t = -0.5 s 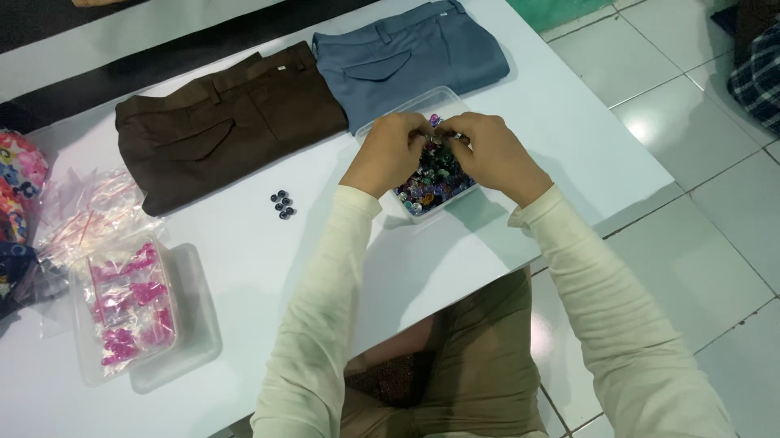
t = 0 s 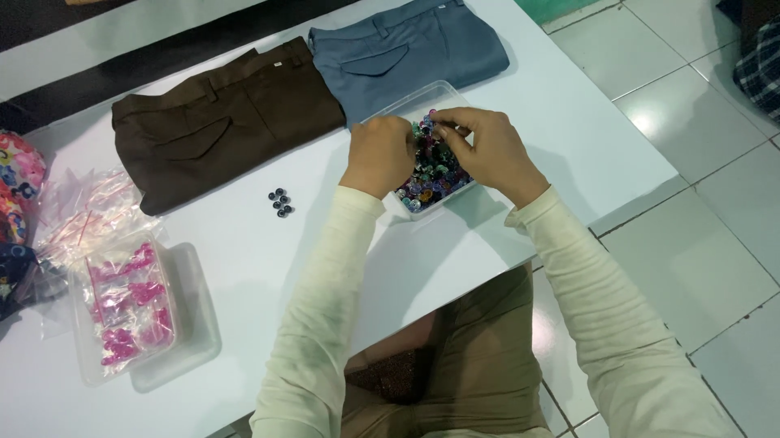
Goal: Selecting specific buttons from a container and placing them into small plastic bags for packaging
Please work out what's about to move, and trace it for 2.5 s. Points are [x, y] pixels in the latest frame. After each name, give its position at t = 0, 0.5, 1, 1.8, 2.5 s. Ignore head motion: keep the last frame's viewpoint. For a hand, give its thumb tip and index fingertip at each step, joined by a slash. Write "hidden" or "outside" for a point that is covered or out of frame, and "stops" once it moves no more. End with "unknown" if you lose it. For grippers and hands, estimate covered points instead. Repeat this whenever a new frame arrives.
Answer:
left hand: [404, 153]/[406, 143] [413, 151]/[415, 150] [418, 152]/[424, 153] [434, 166]/[436, 155] [425, 140]/[433, 132]
right hand: [448, 129]/[432, 120] [464, 151]/[442, 146] [448, 123]/[438, 116] stops

